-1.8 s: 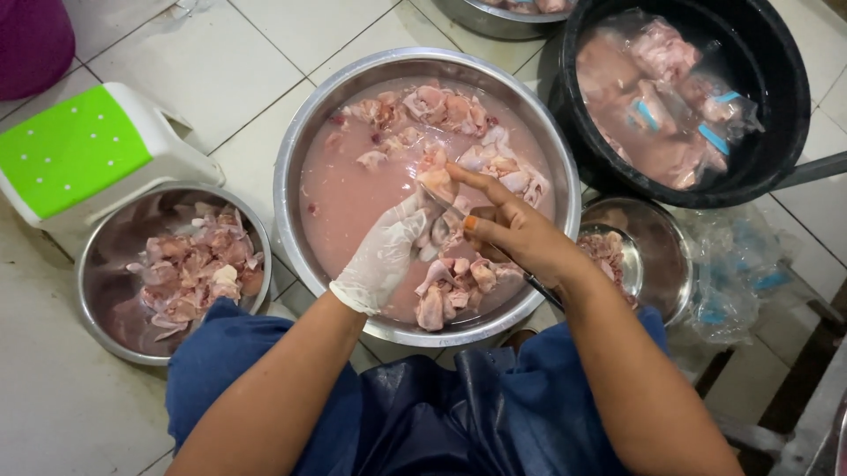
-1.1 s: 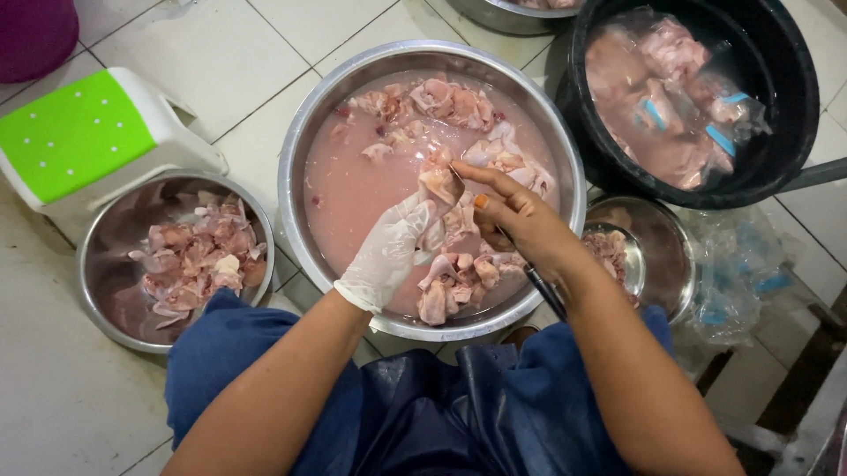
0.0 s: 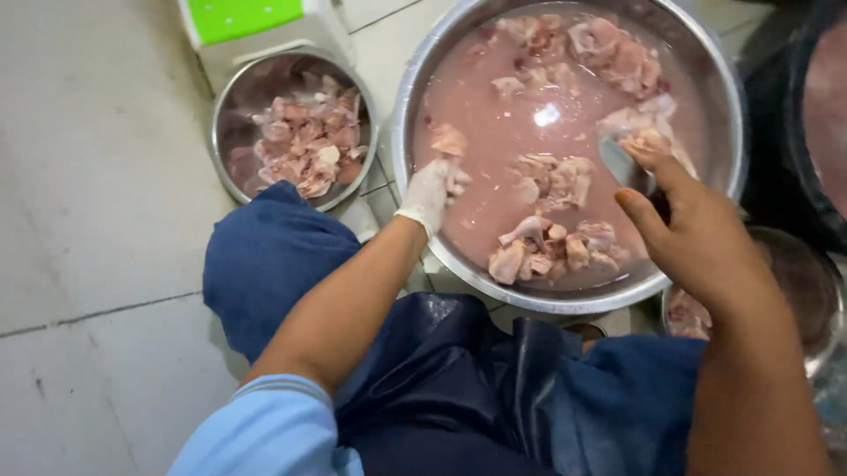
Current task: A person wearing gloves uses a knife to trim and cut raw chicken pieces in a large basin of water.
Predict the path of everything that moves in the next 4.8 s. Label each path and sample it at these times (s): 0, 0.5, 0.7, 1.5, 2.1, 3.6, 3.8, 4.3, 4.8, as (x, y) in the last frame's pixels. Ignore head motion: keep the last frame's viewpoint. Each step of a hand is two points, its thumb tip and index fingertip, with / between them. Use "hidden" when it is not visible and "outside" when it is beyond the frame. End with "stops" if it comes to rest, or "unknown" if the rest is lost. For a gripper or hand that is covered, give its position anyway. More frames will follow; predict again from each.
kitchen knife: (638, 182) (649, 195) (663, 196) (657, 199) (650, 211) (489, 284) (498, 277) (534, 270) (529, 265)
raw chicken drumstick: (527, 231) (527, 231) (527, 231) (579, 230) (577, 254) (471, 271) (487, 259) (515, 225) (502, 224)
left hand: (450, 163)/(465, 166) (434, 167)/(435, 157) (491, 205)/(492, 186) (540, 233)/(553, 228) (540, 256)/(531, 253) (475, 265)/(474, 263) (483, 259)/(481, 253) (496, 206)/(518, 185) (498, 201)/(511, 201)
right hand: (625, 194)/(634, 151) (634, 204)/(637, 160) (646, 206)/(652, 166) (643, 208)/(645, 164) (644, 213)/(653, 212) (481, 239)/(478, 218) (489, 235)/(488, 219) (536, 225)/(529, 203) (505, 242)/(518, 196)

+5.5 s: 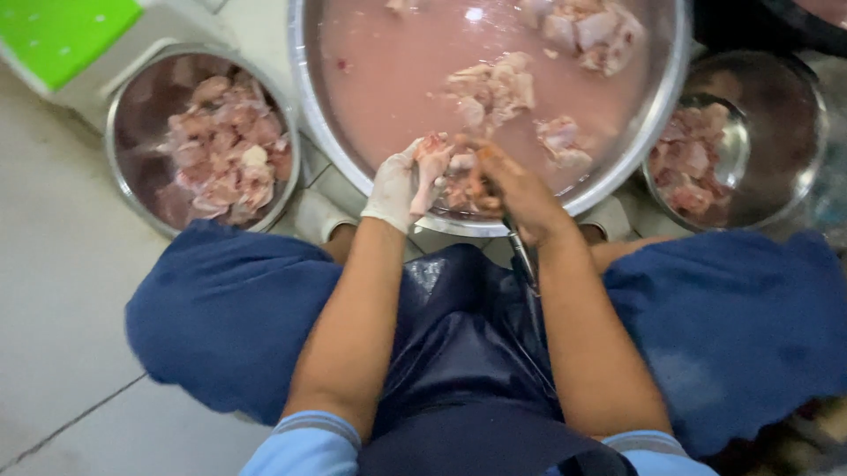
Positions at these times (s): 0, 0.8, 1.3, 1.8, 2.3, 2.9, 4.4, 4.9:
kitchen knife: (503, 212) (588, 154) (575, 145) (515, 208) (501, 164) (500, 159) (513, 171) (475, 178)
raw chicken drumstick: (429, 169) (532, 237) hidden hidden hidden hidden hidden hidden
raw chicken wing: hidden (439, 177) (439, 177) (458, 174) (469, 173) (474, 174) (473, 142) (429, 153)
left hand: (423, 138)/(430, 142) (549, 211)/(548, 235) (488, 190)/(491, 178) (449, 175)/(431, 161) (474, 186)/(452, 169) (476, 189)/(452, 165) (485, 157)/(473, 137) (410, 128)/(411, 124)
right hand: (479, 155)/(460, 150) (628, 111)/(583, 83) (556, 125)/(541, 121) (476, 170)/(497, 164) (495, 162)/(509, 170) (497, 168)/(508, 165) (490, 144)/(492, 147) (468, 167)/(465, 169)

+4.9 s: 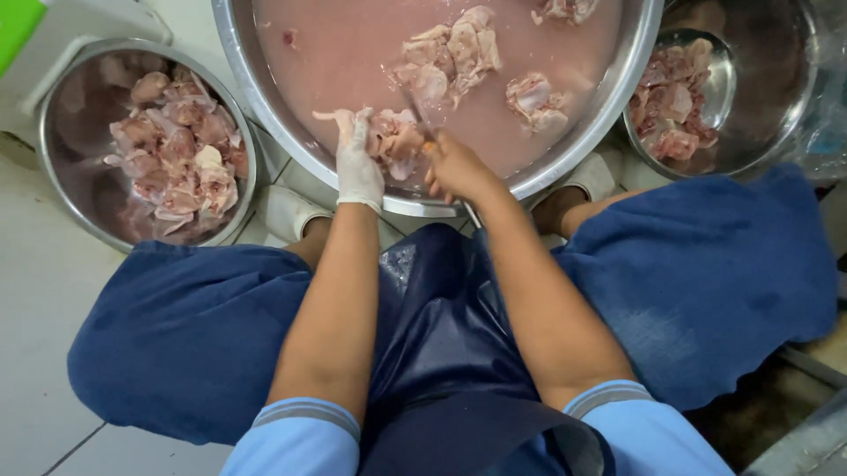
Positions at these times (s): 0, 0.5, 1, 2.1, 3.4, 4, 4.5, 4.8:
kitchen knife: (439, 156) (423, 165) (450, 169) (494, 89) (501, 166) (543, 70) (549, 114) (574, 106)
raw chicken wing: (384, 136) (386, 146) (408, 130) (424, 111) (448, 165) (487, 112) (488, 101) (495, 95)
left hand: (361, 110)/(362, 104) (374, 129)/(371, 133) (373, 104)/(377, 92) (425, 121)/(408, 83) (459, 178)/(456, 167) (480, 130)/(486, 101) (479, 128)/(492, 90) (492, 121)/(506, 81)
right hand: (429, 146)/(428, 146) (416, 174)/(424, 153) (436, 155)/(438, 164) (458, 97)/(465, 98) (490, 163)/(503, 157) (534, 43)/(510, 47) (531, 102)/(502, 84) (522, 85)/(510, 59)

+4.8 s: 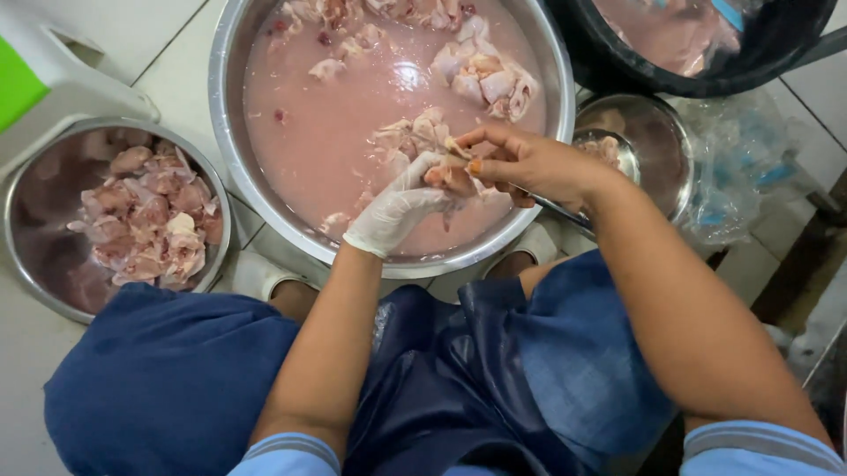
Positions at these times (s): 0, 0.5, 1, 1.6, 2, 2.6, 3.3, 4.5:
kitchen knife: (510, 182) (471, 175) (482, 178) (489, 186) (502, 179) (467, 196) (473, 166) (512, 200)
raw chicken wing: (450, 173) (431, 166) (418, 169) (436, 167) (440, 166) (410, 159) (427, 156) (435, 161)
left hand: (449, 193)/(458, 163) (441, 176)/(440, 152) (415, 152)/(416, 160) (426, 162)/(434, 152) (439, 172)/(433, 147) (415, 157)/(429, 159) (438, 160)/(428, 138) (434, 168)/(435, 152)
right hand: (470, 166)/(460, 148) (453, 187)/(437, 154) (473, 191)/(459, 165) (464, 176)/(457, 150) (470, 161)/(464, 151) (456, 199)/(434, 143) (442, 189)/(455, 177) (473, 136)/(454, 138)

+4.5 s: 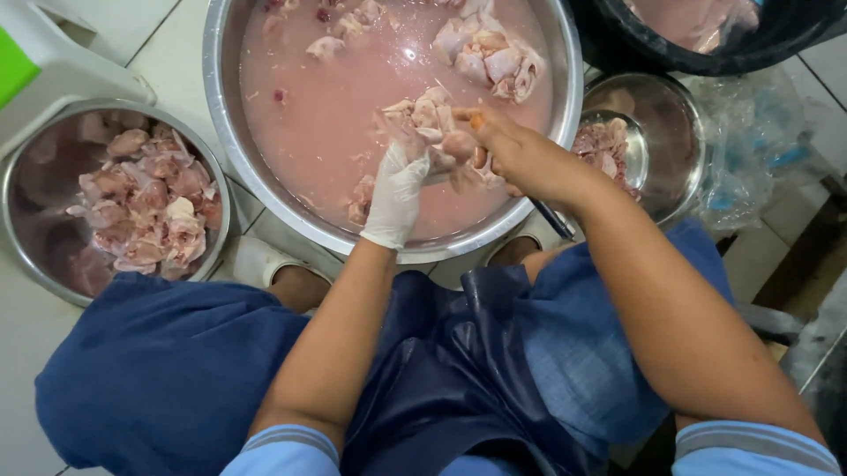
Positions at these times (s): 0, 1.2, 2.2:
kitchen knife: (516, 182) (477, 197) (453, 164)
right hand: (476, 115)/(457, 117) (436, 152)/(433, 143) (430, 150)/(440, 150)

